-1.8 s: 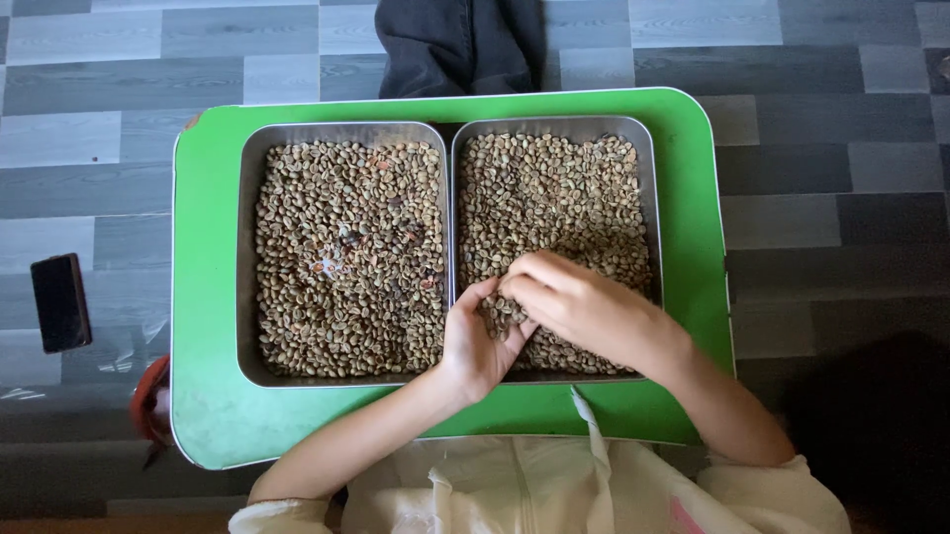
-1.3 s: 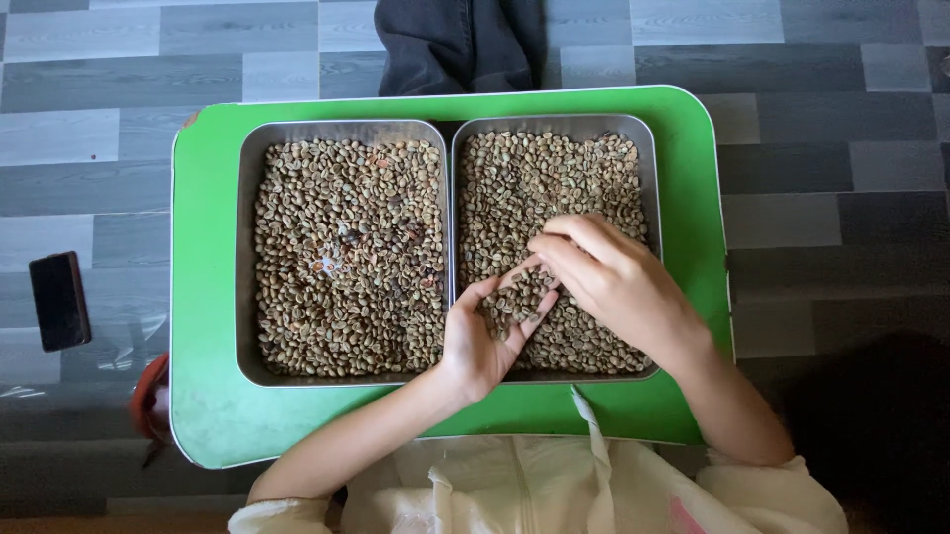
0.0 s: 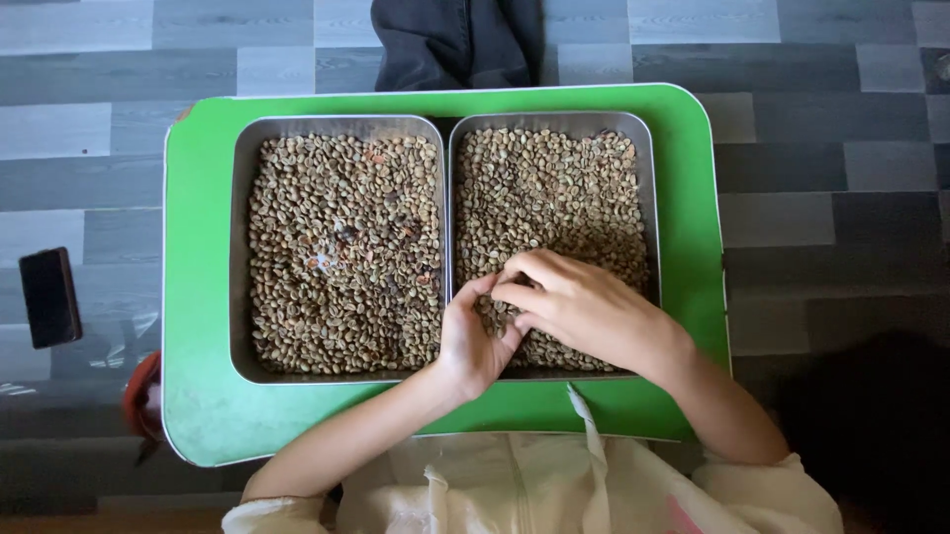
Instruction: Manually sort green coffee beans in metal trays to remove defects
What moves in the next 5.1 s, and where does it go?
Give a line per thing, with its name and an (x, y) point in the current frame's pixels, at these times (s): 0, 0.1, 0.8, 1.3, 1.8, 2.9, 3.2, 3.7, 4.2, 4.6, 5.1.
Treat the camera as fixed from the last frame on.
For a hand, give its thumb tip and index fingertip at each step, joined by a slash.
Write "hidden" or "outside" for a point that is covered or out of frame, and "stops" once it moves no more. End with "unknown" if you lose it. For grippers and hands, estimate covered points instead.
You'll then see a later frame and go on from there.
handful of green coffee beans: (497, 310) (495, 311) (509, 301) (504, 302) (498, 307) (504, 269) hidden hidden hidden hidden hidden
left hand: (489, 286)/(511, 276) (491, 282)/(515, 271) (496, 277)/(532, 261) (487, 279)/(521, 263) (488, 278)/(507, 273) (493, 249)/(512, 225) (521, 241)/(549, 207) (511, 270)/(547, 238) (506, 276)/(541, 246) (510, 277)/(537, 237) (511, 270)/(549, 247)
right hand: (522, 319)/(505, 296) (532, 309)/(506, 298) (561, 255)/(548, 245) (535, 291)/(521, 264) (540, 296)/(517, 291) (560, 258)/(547, 242) (577, 310)/(560, 283) (541, 343)/(539, 275) (552, 331)/(511, 275) (558, 295)/(524, 273) (519, 282)/(510, 261)

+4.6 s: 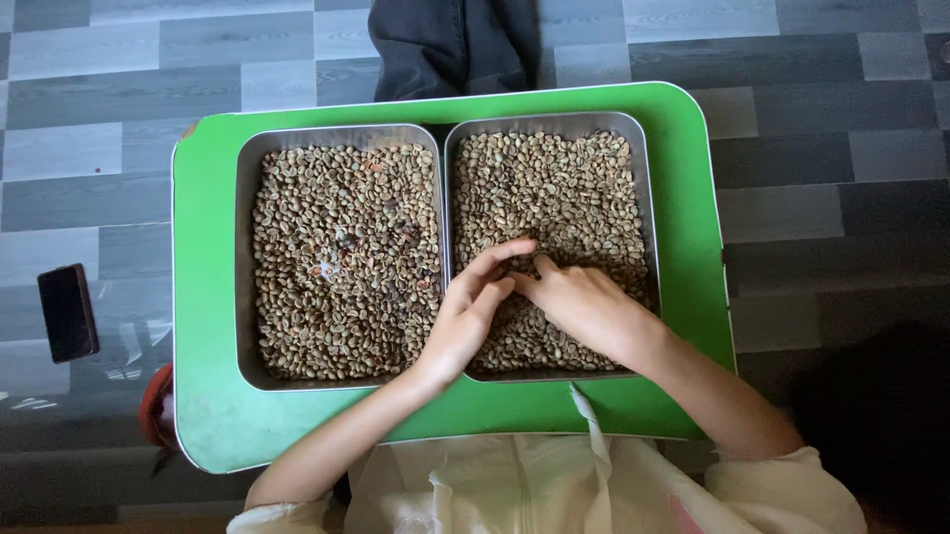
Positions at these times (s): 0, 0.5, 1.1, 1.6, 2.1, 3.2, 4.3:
handful of green coffee beans: hidden (535, 279) (556, 269) (537, 305) (524, 318) (489, 292) (509, 292)
left hand: (504, 278)/(529, 239) (505, 272)/(543, 248) (517, 282)/(533, 285) (516, 288)/(522, 299) (515, 287)/(515, 301) (475, 268)/(521, 246) (499, 268)/(540, 252)
right hand: (555, 296)/(521, 275) (512, 283)/(503, 263) (530, 261)/(517, 279) (512, 284)/(509, 306) (520, 317)/(513, 319) (585, 485)/(510, 488) (469, 514)/(440, 500)

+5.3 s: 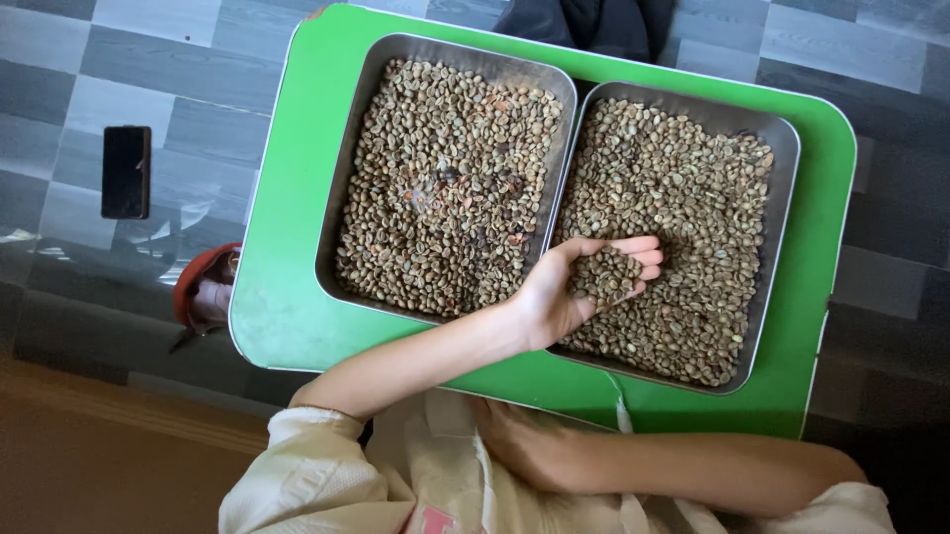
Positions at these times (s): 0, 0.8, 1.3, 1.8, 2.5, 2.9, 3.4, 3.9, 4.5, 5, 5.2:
handful of green coffee beans: (604, 274) (604, 282) (589, 305) (585, 286) (597, 281) (599, 283) (598, 284) (595, 287) stops
left hand: (603, 245)/(652, 244) (606, 254)/(655, 252) (591, 272)/(612, 279) (596, 242)/(626, 238) (583, 249)/(634, 233) (581, 249)/(632, 236) (585, 255)/(635, 242) (580, 254)/(630, 245) (573, 256)/(621, 245) (595, 240)/(634, 242) (598, 239)/(634, 246)
right hand: (464, 407)/(446, 369) (501, 428)/(496, 432) (600, 241)/(582, 214) (612, 301)/(597, 275) (658, 262)/(658, 251) (665, 266)/(647, 249) (667, 257)/(656, 246) (653, 273)/(641, 264) (650, 272)/(642, 256) (600, 322)/(580, 280) (596, 315)/(575, 287)

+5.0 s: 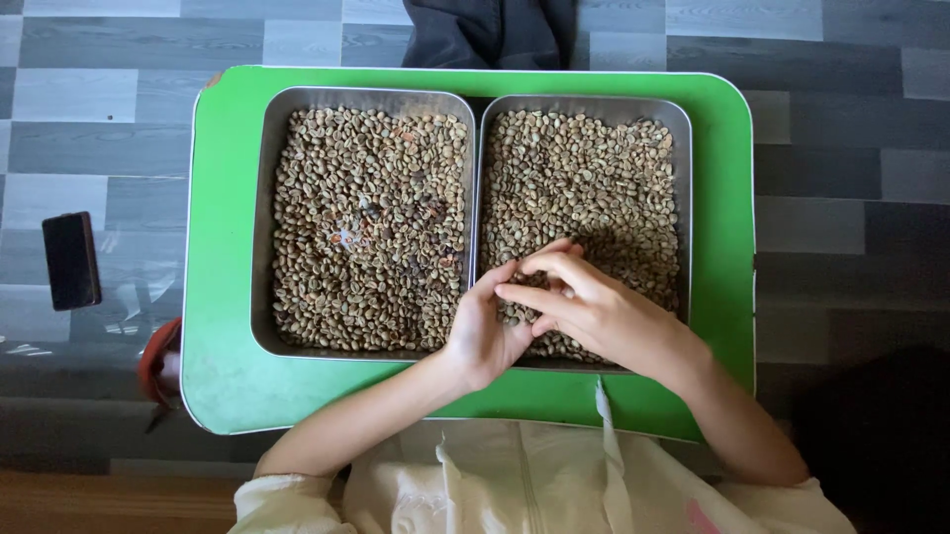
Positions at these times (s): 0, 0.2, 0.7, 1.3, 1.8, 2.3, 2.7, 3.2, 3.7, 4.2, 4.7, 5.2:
handful of green coffee beans: (521, 300) (521, 295) (518, 308) (511, 317) (508, 291) hidden hidden hidden hidden hidden hidden hidden
handful of green coffee beans: hidden hidden hidden hidden hidden hidden hidden hidden (594, 283) (571, 304) (555, 302) (538, 297)
left hand: (517, 251)/(553, 246) (520, 249)/(554, 249) (522, 267)/(527, 279) (520, 267)/(527, 279) (513, 241)/(508, 275) (537, 227)/(584, 210) (534, 241)/(574, 214) (537, 256)/(575, 219) (562, 274)/(579, 295) (560, 281)/(567, 291) (545, 269)/(554, 277) (525, 262)/(547, 262)
right hand: (536, 329)/(508, 293) (531, 323)/(505, 300) (548, 301)/(526, 294) (535, 323)/(513, 308) (576, 279)/(566, 267) (575, 248)/(571, 221) (533, 313)/(543, 250) (543, 312)/(546, 284) (579, 242)/(567, 280) (587, 246)/(578, 284) (585, 265)/(564, 288) (566, 289)/(563, 291)

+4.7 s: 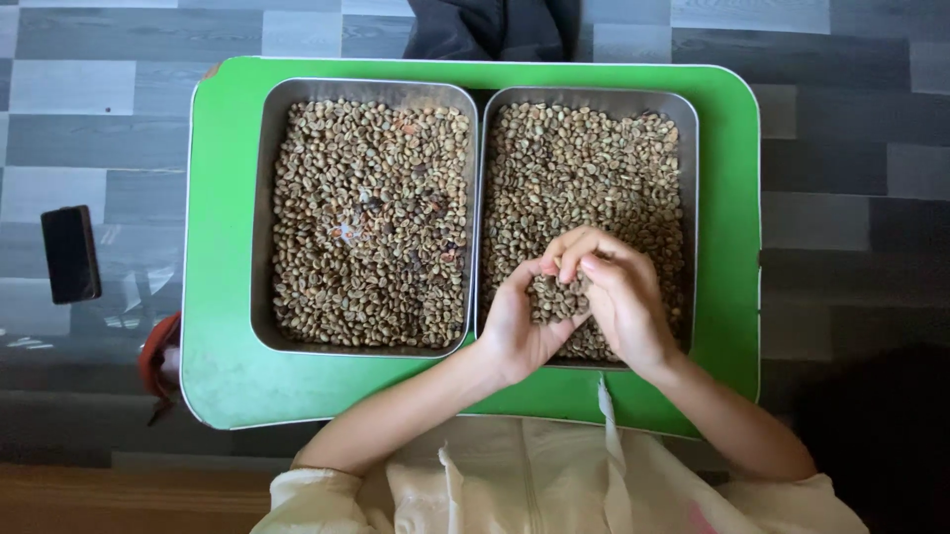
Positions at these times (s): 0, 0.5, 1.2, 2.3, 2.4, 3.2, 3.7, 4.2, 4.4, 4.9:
handful of green coffee beans: (557, 297) (540, 291) (527, 290) (541, 281) (537, 282) (536, 284) (539, 279) (528, 290) stops
left hand: (546, 263)/(555, 271) (526, 256)/(549, 256) (527, 247)/(579, 219) (526, 243)/(579, 216) (524, 245)/(577, 217) (524, 250)/(570, 220) (525, 246)/(570, 220) (536, 251)/(574, 220) (539, 251)/(575, 219) (521, 245)/(572, 222)
right hand: (588, 258)/(566, 283) (569, 283)/(565, 286) (551, 302)/(534, 283) (595, 265)/(567, 264) (581, 279)/(554, 265) (567, 289)/(555, 261) (609, 256)/(580, 249) (553, 295)/(531, 281) (561, 284)/(545, 275) (533, 312)/(517, 287)

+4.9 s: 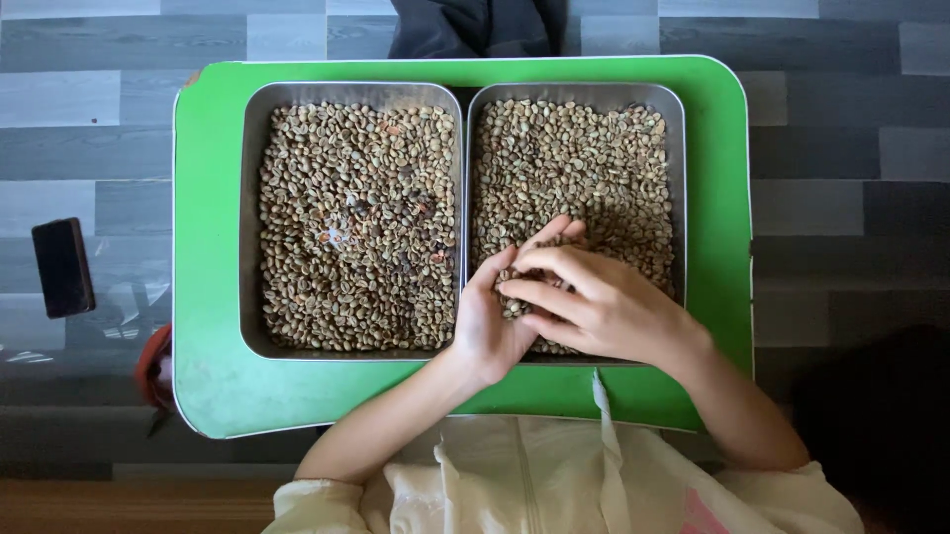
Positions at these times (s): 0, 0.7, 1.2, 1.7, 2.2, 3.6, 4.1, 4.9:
handful of green coffee beans: (524, 289) (526, 276) (522, 283) (527, 278) (527, 283) (515, 285) (521, 280) (533, 272)
left hand: (512, 244)/(563, 220) (507, 250)/(551, 225) (507, 257)/(538, 243) (511, 253)/(555, 230) (511, 256)/(543, 245) (508, 243)/(564, 219) (508, 244)/(557, 217) (516, 250)/(553, 219)
right hand: (524, 312)/(507, 287) (576, 257)/(567, 252) (557, 272)/(546, 262) (572, 256)/(568, 246) (563, 265)/(553, 252) (530, 310)/(520, 291) (572, 254)/(563, 239) (553, 267)/(542, 251)

